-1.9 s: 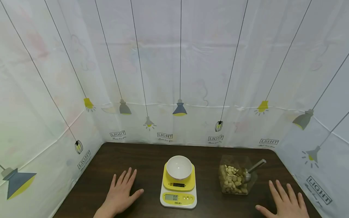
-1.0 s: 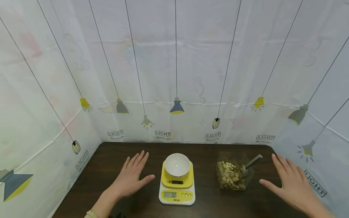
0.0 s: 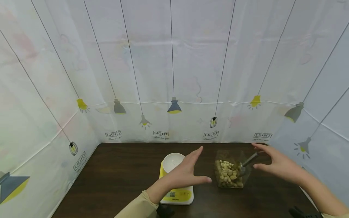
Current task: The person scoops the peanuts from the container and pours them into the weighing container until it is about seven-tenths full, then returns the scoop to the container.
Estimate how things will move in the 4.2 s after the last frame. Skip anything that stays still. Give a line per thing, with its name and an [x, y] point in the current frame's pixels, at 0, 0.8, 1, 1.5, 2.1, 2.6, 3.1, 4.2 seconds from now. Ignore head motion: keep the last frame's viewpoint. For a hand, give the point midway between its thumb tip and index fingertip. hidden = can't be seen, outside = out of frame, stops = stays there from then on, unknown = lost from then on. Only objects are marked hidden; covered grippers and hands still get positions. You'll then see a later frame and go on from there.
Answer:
left hand: [210, 160] [226, 158] stops
right hand: [254, 152] [247, 159] [248, 161] [248, 160] [246, 161] [248, 159] [251, 160] [256, 159]

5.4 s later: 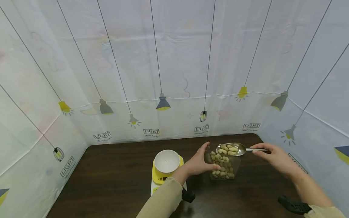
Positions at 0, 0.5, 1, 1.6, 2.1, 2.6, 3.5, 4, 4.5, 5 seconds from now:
metal scoop: [239, 150] [240, 148] [239, 144] [230, 142] [215, 142] [200, 144] [187, 151] [186, 153] [187, 152] [193, 147]
scoopful of peanuts: [228, 150] [229, 148] [228, 144] [219, 142] [204, 143] [190, 145] [179, 154] [176, 158] [166, 165] [166, 165]
left hand: [218, 152] [218, 152] [214, 150] [193, 145] [169, 149] [168, 158] stops
right hand: [254, 148] [256, 147] [255, 144] [247, 142] [232, 142] [217, 144] [202, 148] [200, 149] [203, 148] [208, 144]

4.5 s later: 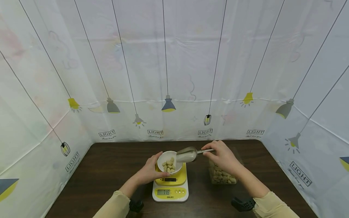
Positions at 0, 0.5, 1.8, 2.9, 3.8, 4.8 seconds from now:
metal scoop: [191, 154] [197, 149] [229, 145] [237, 153] [233, 153] [232, 159]
left hand: [170, 161] [170, 161] [186, 152] [218, 156] stops
right hand: [206, 151] [212, 147] [246, 145] [252, 149] [243, 147] [239, 154]

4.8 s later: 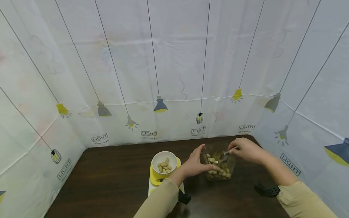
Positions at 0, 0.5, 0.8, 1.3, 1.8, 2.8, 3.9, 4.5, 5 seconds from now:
metal scoop: [224, 156] [221, 156] [221, 155] [225, 155] [226, 155] [226, 155] [229, 148] [218, 143] [198, 145]
scoopful of peanuts: hidden [211, 157] [211, 155] [213, 156] [214, 156] [214, 156] [216, 147] [205, 143] [186, 146]
left hand: [213, 153] [213, 153] [213, 153] [213, 153] [213, 153] [213, 153] [211, 150] [181, 143] [165, 155]
right hand: [231, 150] [231, 150] [234, 149] [239, 150] [242, 151] [241, 152] [246, 146] [234, 143] [215, 144]

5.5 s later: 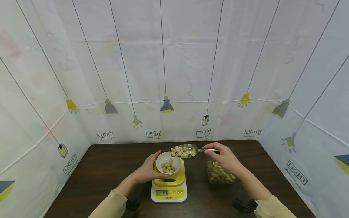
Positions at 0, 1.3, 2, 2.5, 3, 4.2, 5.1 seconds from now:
metal scoop: [191, 150] [187, 153] [200, 148] [222, 144] [233, 148] [230, 153] [229, 162]
scoopful of peanuts: [181, 152] [169, 165] stops
right hand: [207, 149] [202, 150] [217, 146] [239, 145] [251, 147] [243, 147] [237, 155]

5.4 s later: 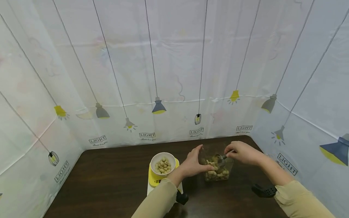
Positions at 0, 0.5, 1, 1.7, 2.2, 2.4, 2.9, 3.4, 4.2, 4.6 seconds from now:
metal scoop: [221, 159] [219, 160] [219, 157] [222, 154] [222, 155] [223, 156] [226, 153] [230, 151] [228, 147] [225, 143]
scoopful of peanuts: hidden hidden [210, 157] [211, 156] [211, 157] [211, 157] [212, 155] [217, 152] [218, 147] [215, 144]
left hand: [211, 154] [211, 154] [211, 154] [211, 153] [211, 154] [211, 154] [211, 154] [211, 154] [209, 152] [198, 148]
right hand: [228, 154] [228, 153] [231, 150] [238, 150] [238, 150] [239, 151] [242, 149] [246, 148] [246, 145] [242, 143]

